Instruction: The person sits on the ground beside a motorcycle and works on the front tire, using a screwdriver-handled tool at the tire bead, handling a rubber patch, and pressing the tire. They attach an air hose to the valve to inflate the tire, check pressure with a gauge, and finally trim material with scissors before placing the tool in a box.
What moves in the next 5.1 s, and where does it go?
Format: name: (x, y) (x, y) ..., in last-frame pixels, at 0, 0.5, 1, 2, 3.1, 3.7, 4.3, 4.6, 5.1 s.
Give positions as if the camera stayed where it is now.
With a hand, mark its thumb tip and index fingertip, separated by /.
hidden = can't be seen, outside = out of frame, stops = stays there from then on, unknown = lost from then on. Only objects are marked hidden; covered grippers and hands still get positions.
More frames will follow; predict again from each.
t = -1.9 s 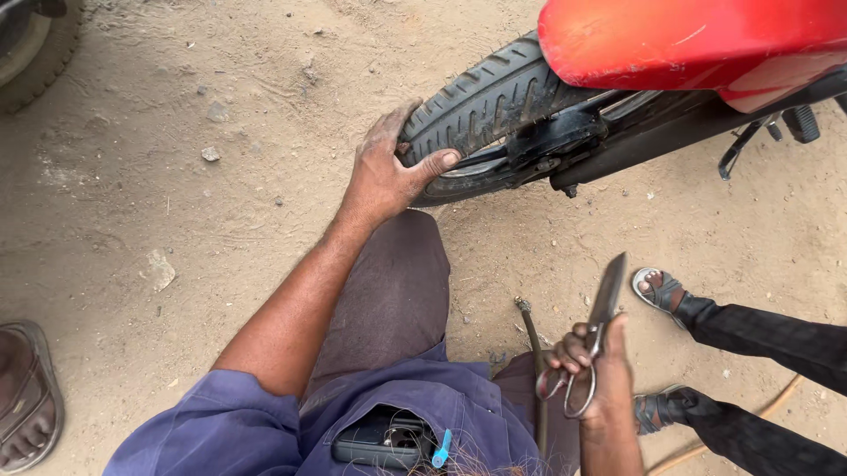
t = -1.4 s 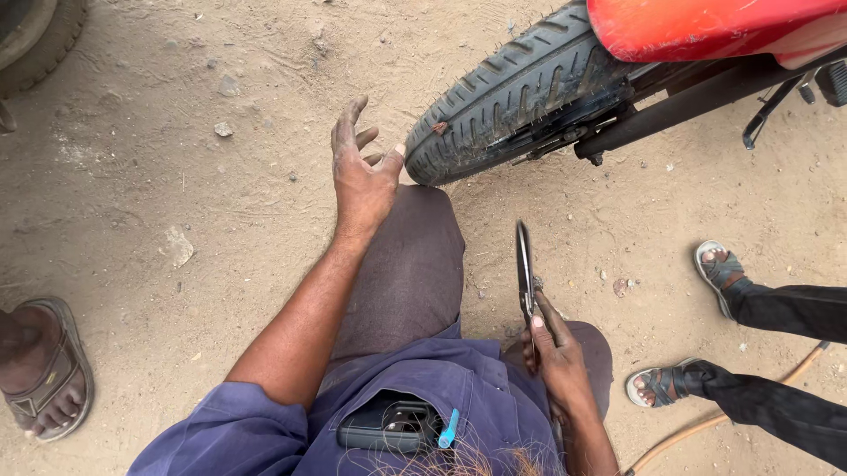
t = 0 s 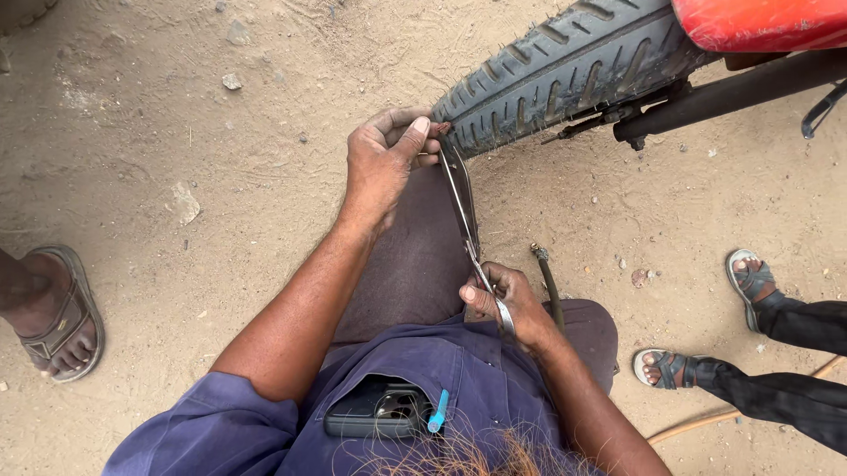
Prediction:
large metal scissors: (472, 249) (472, 223) (474, 196) (450, 179) (452, 192) (457, 205) (465, 200) (469, 205) (470, 206)
left hand: (425, 124)/(432, 118) (439, 116)/(444, 107) (452, 126)/(454, 121) (437, 130)/(431, 115) (439, 154)/(438, 142) (439, 169)/(440, 163) (449, 170)/(448, 164) (454, 168)/(452, 165) (453, 170)/(454, 170)
right hand: (463, 296)/(469, 295) (470, 268)/(472, 270) (480, 241)/(467, 247) (437, 232)/(452, 240) (444, 243)/(458, 250) (451, 251)/(469, 255) (459, 242)/(475, 247) (461, 246)/(475, 251) (463, 248)/(476, 253)

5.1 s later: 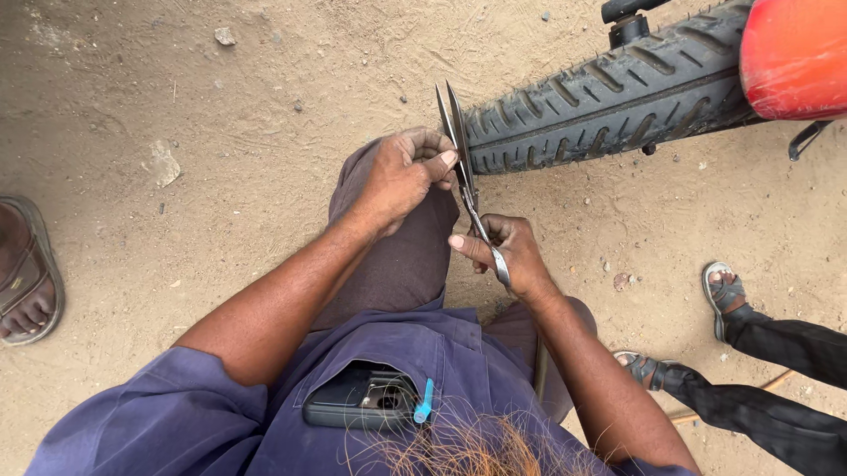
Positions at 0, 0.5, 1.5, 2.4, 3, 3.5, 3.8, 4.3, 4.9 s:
large metal scissors: (468, 196) (465, 194) (445, 261) (614, 338) (579, 359) (528, 395) (514, 382) (505, 366) (642, 438)
left hand: (455, 156)/(455, 156) (452, 152)/(454, 152) (333, 125)/(280, 49) (442, 150)/(432, 126) (422, 138)/(404, 131) (402, 125)/(389, 121) (390, 121)/(368, 104) (322, 191)/(283, 182) (653, 457)/(661, 398)
right hand: (458, 238)/(469, 244) (459, 227)/(459, 237) (455, 313)/(474, 307) (592, 346)/(579, 353) (562, 365)/(549, 363) (522, 392)/(515, 389) (498, 382)/(500, 383) (481, 384)/(480, 388) outside/(610, 444)

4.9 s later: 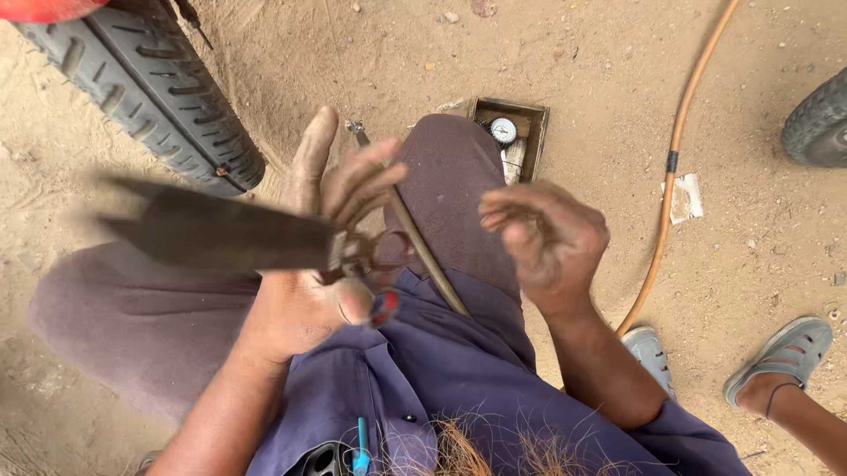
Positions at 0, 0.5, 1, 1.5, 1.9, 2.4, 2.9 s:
large metal scissors: (318, 247) (242, 353) (188, 429) outside (425, 404) outside outside
wooden toolbox with tools: (511, 139) (516, 146) (522, 193) (527, 228) (589, 371) (572, 456) outside
air hose with metal nozzle: (410, 227) (410, 227) (410, 227) (343, 397) (520, 281) (566, 338) hidden
left hand: (328, 258)/(329, 172) outside/(32, 304) (151, 373)/(144, 360) outside/(189, 418) (424, 406)/(487, 350) outside unknown
right hand: (510, 224)/(498, 199) (516, 178)/(532, 186) (533, 183)/(538, 192) (541, 238)/(539, 245) (596, 397)/(599, 403) outside outside

